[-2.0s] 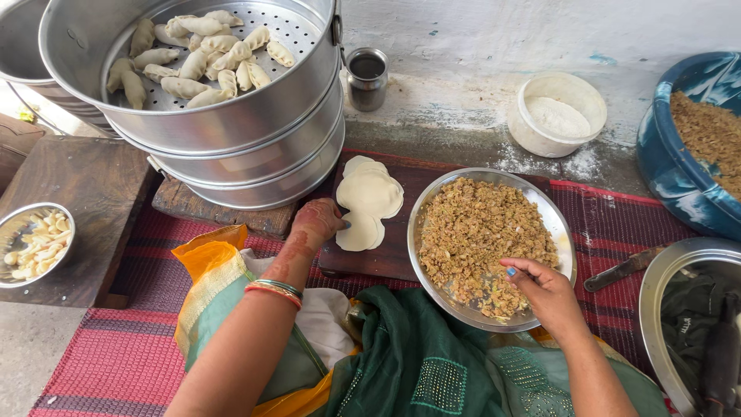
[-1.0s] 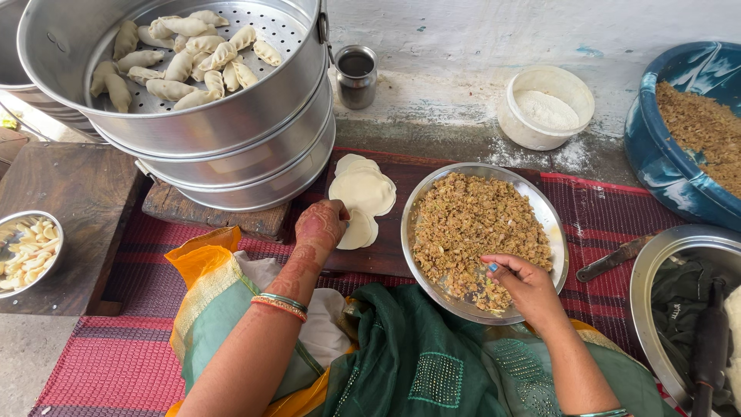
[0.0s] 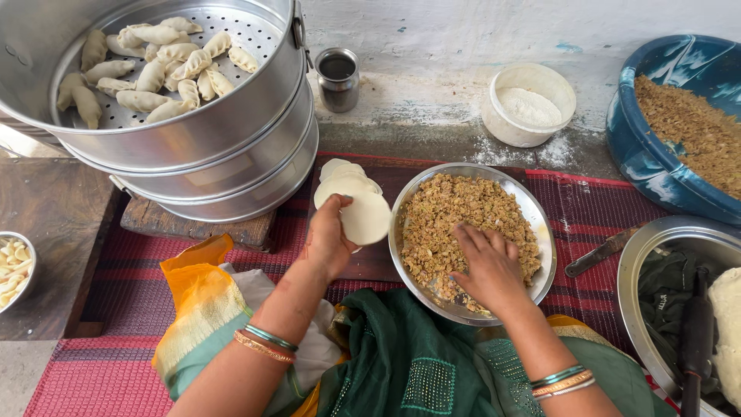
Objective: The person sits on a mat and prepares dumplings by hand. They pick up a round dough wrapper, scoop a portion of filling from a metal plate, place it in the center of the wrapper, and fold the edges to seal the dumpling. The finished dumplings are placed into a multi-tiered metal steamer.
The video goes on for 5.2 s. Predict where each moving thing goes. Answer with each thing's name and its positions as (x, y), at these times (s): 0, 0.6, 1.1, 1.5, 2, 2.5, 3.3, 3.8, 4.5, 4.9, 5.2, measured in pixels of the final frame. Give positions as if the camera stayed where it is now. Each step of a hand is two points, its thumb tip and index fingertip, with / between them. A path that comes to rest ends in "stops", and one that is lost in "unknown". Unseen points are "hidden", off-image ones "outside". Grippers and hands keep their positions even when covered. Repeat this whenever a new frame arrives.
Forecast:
round dough wrapper: (365, 218) (421, 251) (426, 254) (433, 261) (436, 257) (431, 259) (434, 257) (435, 264) (433, 255) (438, 259) (441, 268)
left hand: (345, 198)/(358, 196) (413, 234)/(423, 232) (412, 232)/(430, 237) (421, 237)/(444, 242) (429, 247)/(443, 237) (431, 245)/(442, 239) (438, 255)/(444, 238) (443, 260)/(446, 251) (428, 251)/(440, 235) (442, 264)/(450, 240) (442, 273)/(456, 245)
right hand: (450, 277)/(455, 222) (453, 294)/(455, 270) (465, 271)/(464, 256) (442, 260)/(442, 245) (473, 251)/(476, 248) (446, 263)/(448, 254) (459, 267)/(456, 255) (457, 266)/(455, 246) (457, 268)/(450, 247) (456, 270)/(457, 262) (456, 278)/(457, 269)

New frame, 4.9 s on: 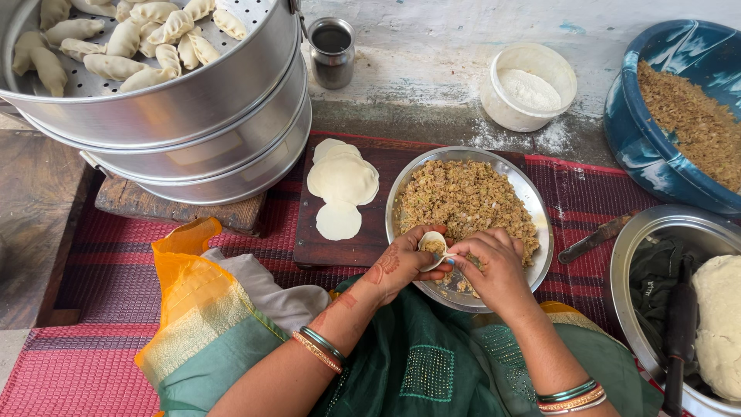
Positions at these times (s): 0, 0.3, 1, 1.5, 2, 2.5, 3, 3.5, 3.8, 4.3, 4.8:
round dough wrapper: (432, 250) (435, 260) (437, 251) (436, 264) (437, 253) (445, 253) (447, 249) (450, 249) (447, 250) (445, 243) (439, 256)
left hand: (437, 256)/(445, 231) (437, 265)/(451, 236) (432, 246)/(446, 229) (437, 259)/(453, 240) (430, 247)/(448, 230) (435, 244)/(448, 234) (446, 259)/(458, 247) (443, 248)/(454, 241) (441, 242)/(450, 250) (431, 229)/(438, 245) (437, 234)/(452, 248)
right hand: (451, 262)/(452, 254) (451, 270)/(452, 261) (455, 261)/(454, 252) (455, 270)/(451, 258) (452, 261)/(451, 254) (453, 256)/(455, 248) (459, 252)/(457, 242) (464, 251)/(465, 241) (463, 259)/(463, 249) (464, 258)/(462, 247) (457, 271)/(447, 260)

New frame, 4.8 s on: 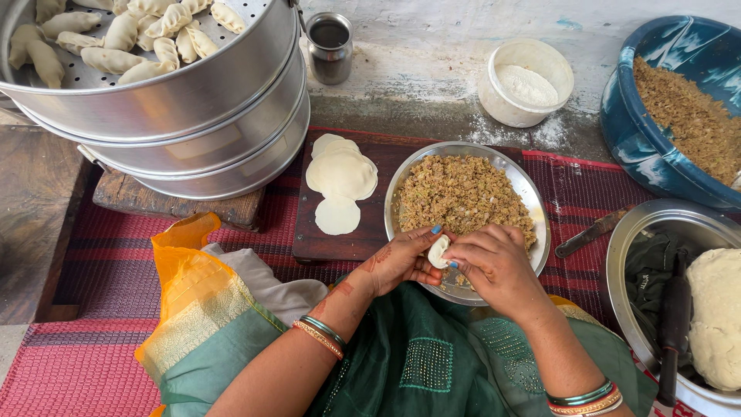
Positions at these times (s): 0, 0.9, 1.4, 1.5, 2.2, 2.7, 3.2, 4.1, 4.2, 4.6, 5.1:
round dough wrapper: (439, 251) (445, 241) (438, 257) (436, 259) (447, 238) (443, 243) (441, 254) (443, 252) (441, 253) (438, 258) (433, 264)
left hand: (436, 229)/(452, 244) (435, 224)/(448, 250) (438, 235)/(445, 267) (434, 233)/(446, 265) (428, 228)/(452, 227) (433, 225)/(451, 242) (433, 230)/(449, 262) (431, 226)/(456, 258) (429, 227)/(454, 256) (428, 224)/(447, 264) (424, 224)/(447, 257)
right hand: (456, 267)/(447, 256) (461, 242)/(461, 235) (457, 266)/(448, 242) (454, 269)/(445, 246) (456, 249)/(454, 228) (451, 251)/(456, 241) (449, 262)/(443, 248) (452, 259)/(454, 241) (449, 260)/(449, 251) (444, 264)/(445, 241) (441, 265)/(435, 252)

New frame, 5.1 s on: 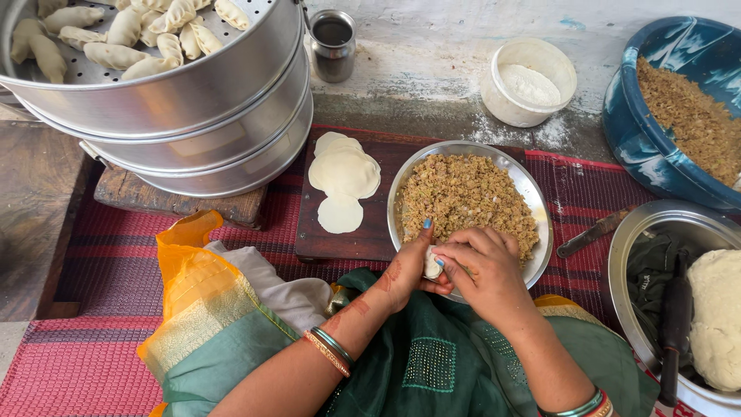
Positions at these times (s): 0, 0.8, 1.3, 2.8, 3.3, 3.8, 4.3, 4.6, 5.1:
round dough wrapper: (433, 263) (415, 241) (406, 234) hidden outside outside stops
round dough wrapper: (340, 214) (340, 214) (340, 214) (340, 214) (340, 214) (340, 214) (337, 216) (343, 220) (436, 236)
left hand: (425, 222)/(448, 256) (405, 211)/(431, 224) (396, 212)/(419, 217) (393, 174)/(393, 202) (292, 58)/(302, 77) (331, 217)/(317, 208) (328, 207)/(312, 190) (330, 210)/(323, 202) (410, 215)/(420, 216)
right hand: (442, 264)/(436, 251) (473, 251)/(465, 241) (477, 256)/(470, 246) (459, 263)/(452, 253) (468, 262)/(459, 252) (469, 269)/(461, 260) (484, 258)/(478, 249) (477, 246)/(478, 221) (465, 261)/(465, 236)

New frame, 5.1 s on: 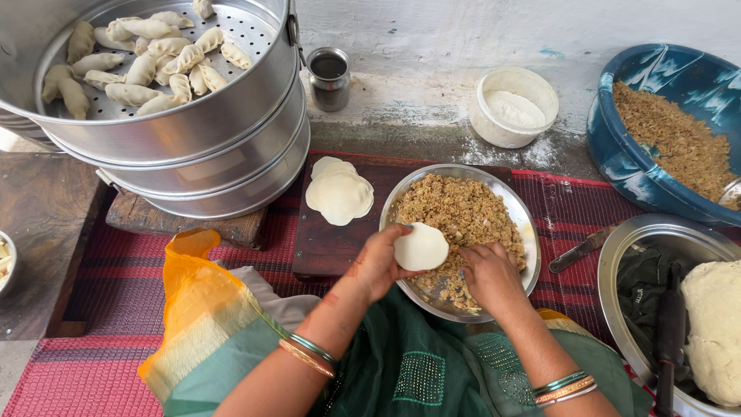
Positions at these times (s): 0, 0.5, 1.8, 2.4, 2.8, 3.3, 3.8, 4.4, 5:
round dough wrapper: (420, 247) (425, 255) (432, 256) (431, 266) (431, 263) (429, 261) (432, 266) stops
left hand: (405, 230)/(416, 231) (420, 244)/(430, 242) (429, 254)/(442, 243) (441, 267)/(447, 258) (439, 267)/(445, 251) (436, 266)/(443, 248) (431, 263)/(446, 243) (433, 279)/(448, 247) (431, 266)/(448, 245)
right hand: (462, 274)/(461, 249) (464, 263)/(460, 245) (472, 268)/(463, 251) (456, 270)/(451, 249) (458, 267)/(455, 256) (454, 273)/(451, 264) stops

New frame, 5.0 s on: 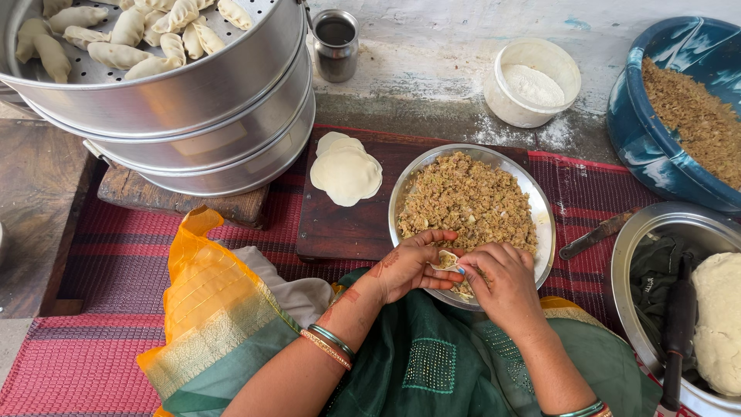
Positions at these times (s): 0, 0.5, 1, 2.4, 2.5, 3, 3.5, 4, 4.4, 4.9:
round dough wrapper: (446, 262) (444, 263) (446, 275) (453, 261) (454, 258) (458, 262) (449, 264) (405, 198) outside outside
left hand: (438, 259)/(455, 237) (437, 260)/(455, 240) (447, 278)/(468, 252) (454, 278)/(462, 240) (455, 276)/(459, 260) (460, 277)/(459, 259) (448, 278)/(461, 254) (425, 202)/(430, 202) outside (347, 158)/(334, 157)
right hand: (463, 270)/(462, 261) (455, 276)/(452, 259) (451, 278)/(449, 270) (462, 264)/(464, 257) (467, 261)/(464, 251) (466, 259)/(466, 251) (466, 272)/(462, 257) (500, 271)/(496, 249) (505, 270)/(497, 255) (502, 269)/(494, 255)

